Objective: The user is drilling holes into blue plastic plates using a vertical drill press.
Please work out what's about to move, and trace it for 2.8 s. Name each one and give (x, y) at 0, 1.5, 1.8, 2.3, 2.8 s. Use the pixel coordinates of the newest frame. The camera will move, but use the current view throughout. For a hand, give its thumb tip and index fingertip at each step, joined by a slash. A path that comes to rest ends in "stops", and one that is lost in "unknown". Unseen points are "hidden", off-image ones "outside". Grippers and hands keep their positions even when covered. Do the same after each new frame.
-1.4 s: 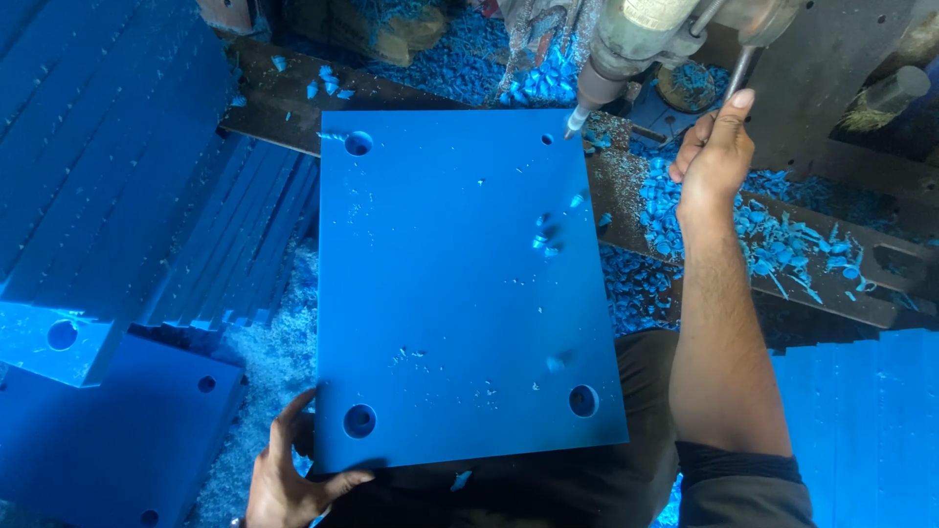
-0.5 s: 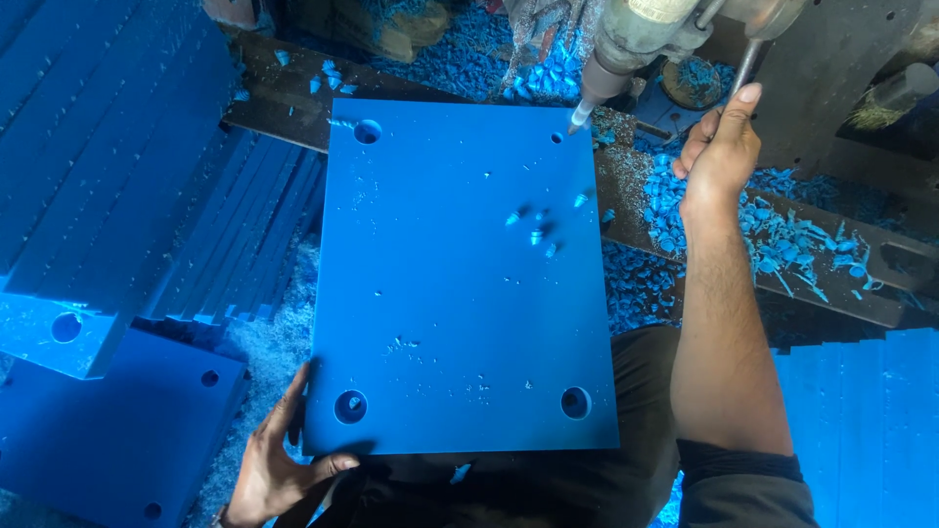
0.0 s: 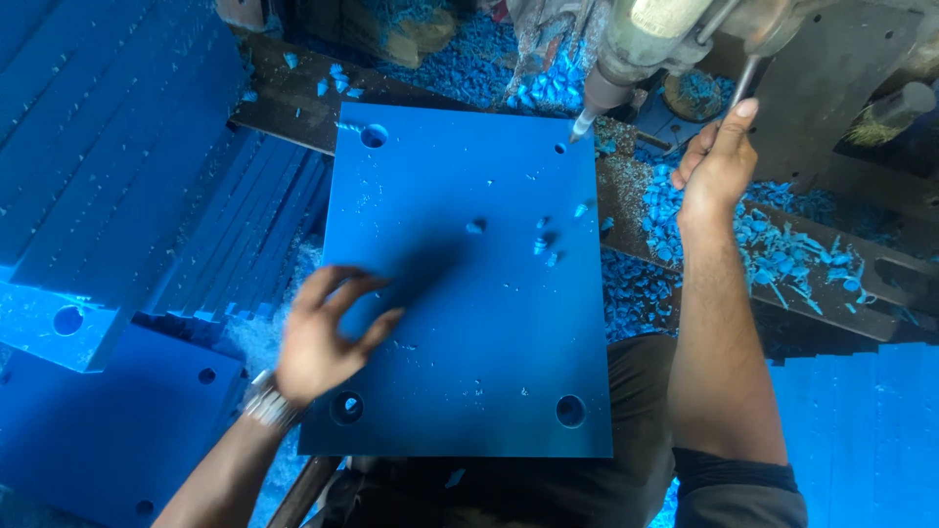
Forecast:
metal drill press feed handle: (750, 76) (740, 69) (743, 67) (735, 64) (729, 69)
left hand: (394, 320)/(381, 283) (471, 148)/(445, 108) stops
right hand: (758, 105)/(710, 143) (750, 104)/(706, 143) (751, 103)/(705, 146) (731, 97)/(690, 129) (726, 99)/(685, 131)

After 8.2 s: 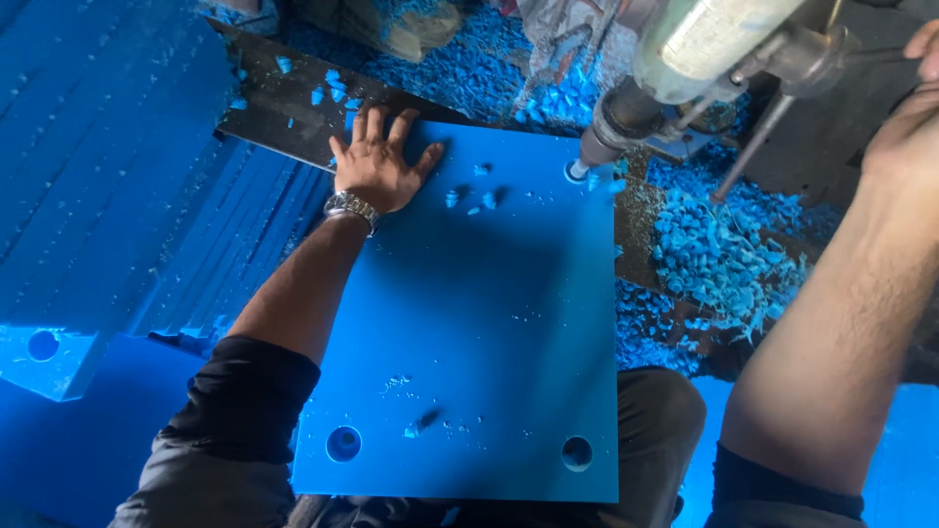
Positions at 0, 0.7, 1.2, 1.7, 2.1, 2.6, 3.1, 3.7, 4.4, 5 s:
metal drill press feed handle: hidden (827, 68) (828, 66) (829, 67) (827, 60) (826, 64) (832, 62) (833, 65) (840, 68) (853, 104)

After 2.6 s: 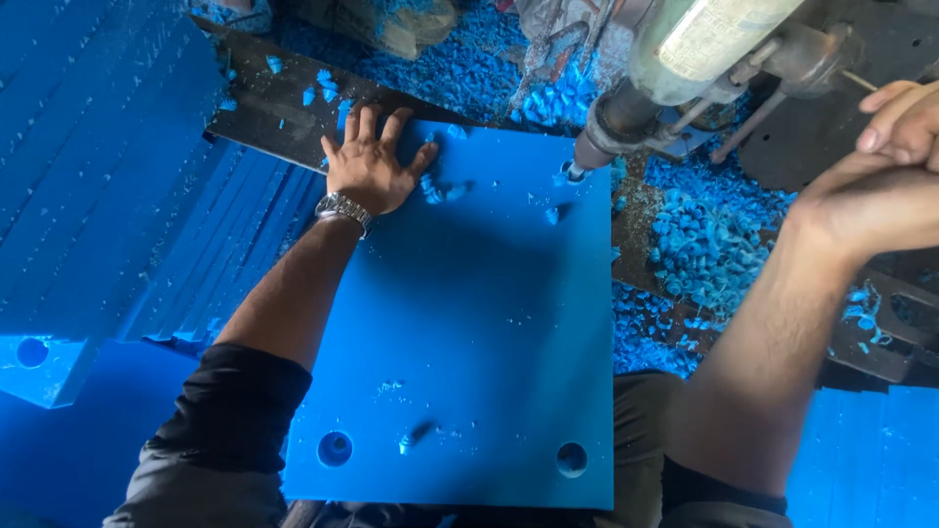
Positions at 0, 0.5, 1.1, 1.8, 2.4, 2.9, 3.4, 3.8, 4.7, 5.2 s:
blue plastic plate with corner holes: (464, 305) (464, 309) (463, 308) (469, 312) (472, 326) (474, 316) (482, 323) (486, 332) (484, 339) (480, 360)
metal drill press feed handle: (822, 63) (827, 61) (828, 65) (836, 67) (846, 100) (787, 113) (712, 98) stops
left hand: (433, 150)/(403, 107) (435, 151)/(405, 108) (432, 151)/(404, 107) (436, 154)/(406, 109) (443, 167)/(415, 121) (444, 169)/(420, 121) (457, 179)/(432, 130) (465, 184)/(444, 135) (450, 171)/(436, 139) (348, 154)/(350, 154)
right hand: outside/(900, 168) outside/(895, 167) outside/(898, 198) outside/(900, 188) (931, 198)/(901, 177) (794, 130)/(722, 167) (599, 225)/(608, 213) (586, 204)/(599, 201) (589, 225)/(602, 220) (604, 227)/(616, 231)

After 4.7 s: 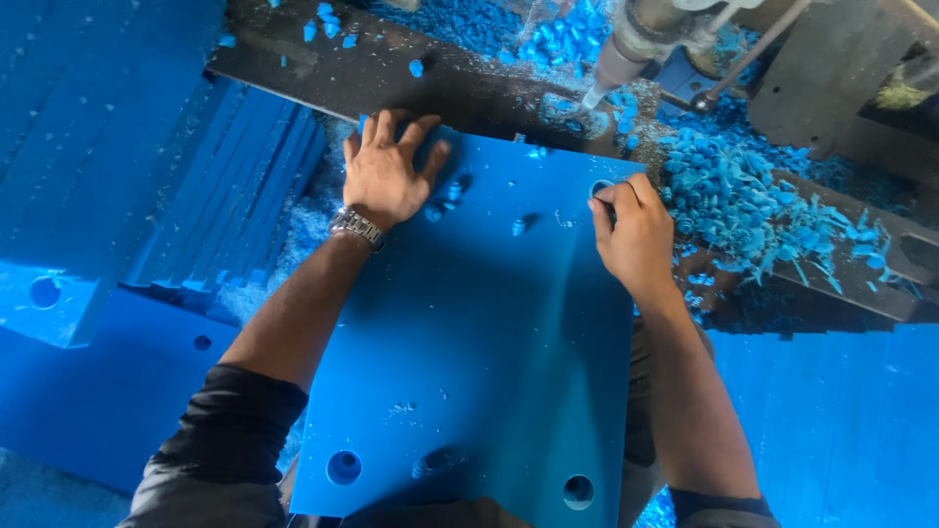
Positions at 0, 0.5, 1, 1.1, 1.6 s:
blue plastic plate with corner holes: (481, 323) (477, 344) (485, 341) stops
left hand: (445, 149)/(430, 115) (337, 132)/(338, 132) (369, 166)/(355, 150) (371, 159)/(356, 140) (336, 164)/(336, 176)
right hand: (588, 206)/(601, 201) (604, 208)/(615, 212) (600, 219)/(614, 223) (600, 219)/(614, 224) (621, 246)/(643, 235)

